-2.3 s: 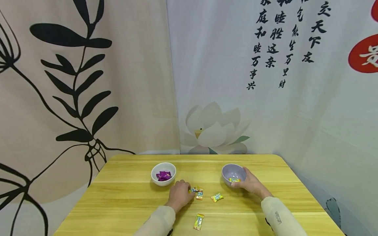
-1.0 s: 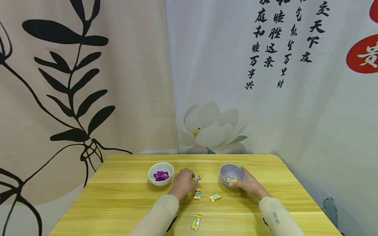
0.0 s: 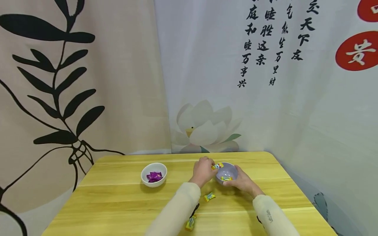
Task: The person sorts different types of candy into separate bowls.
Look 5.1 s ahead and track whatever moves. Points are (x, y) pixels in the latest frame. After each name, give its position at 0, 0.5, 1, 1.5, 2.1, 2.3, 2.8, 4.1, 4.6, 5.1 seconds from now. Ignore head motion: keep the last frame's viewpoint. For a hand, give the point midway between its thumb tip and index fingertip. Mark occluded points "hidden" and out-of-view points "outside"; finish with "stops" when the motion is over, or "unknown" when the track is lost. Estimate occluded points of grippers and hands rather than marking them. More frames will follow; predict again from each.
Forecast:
yellow wrapped candy: (217, 166) (225, 177) hidden hidden hidden hidden hidden hidden hidden hidden
left hand: (212, 168) (220, 169) (206, 169) (193, 177) (188, 195) (189, 196) (185, 194) (187, 194) (187, 194) (190, 189)

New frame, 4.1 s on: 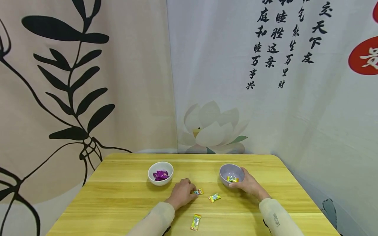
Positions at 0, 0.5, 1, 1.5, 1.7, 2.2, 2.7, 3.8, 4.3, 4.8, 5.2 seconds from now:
yellow wrapped candy: (198, 192) (197, 192) (200, 187) (209, 176) (216, 172) (227, 167) (228, 178) stops
left hand: (193, 193) (192, 194) (196, 189) (205, 178) (211, 174) (223, 170) (224, 167) (206, 188) (206, 195) stops

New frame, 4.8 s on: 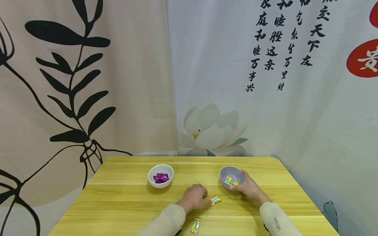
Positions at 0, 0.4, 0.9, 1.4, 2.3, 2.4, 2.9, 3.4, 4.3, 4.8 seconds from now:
yellow wrapped candy: (215, 200) (215, 200) (215, 200) (215, 200) (212, 187) (213, 184) (227, 171) (231, 181) hidden hidden
left hand: (206, 199) (205, 199) (206, 199) (211, 201) (208, 188) (209, 185) (222, 172) (228, 171) (198, 199) (192, 218)

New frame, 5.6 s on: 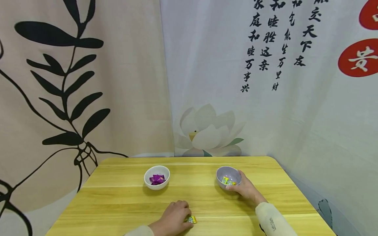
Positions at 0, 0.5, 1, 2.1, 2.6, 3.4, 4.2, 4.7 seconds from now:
yellow wrapped candy: (191, 220) (188, 213) (195, 200) (212, 196) (212, 196) (210, 196) (213, 170) (226, 179)
left hand: (189, 222) (184, 215) (191, 202) (216, 178) (209, 179) (203, 198) (208, 173) (217, 173)

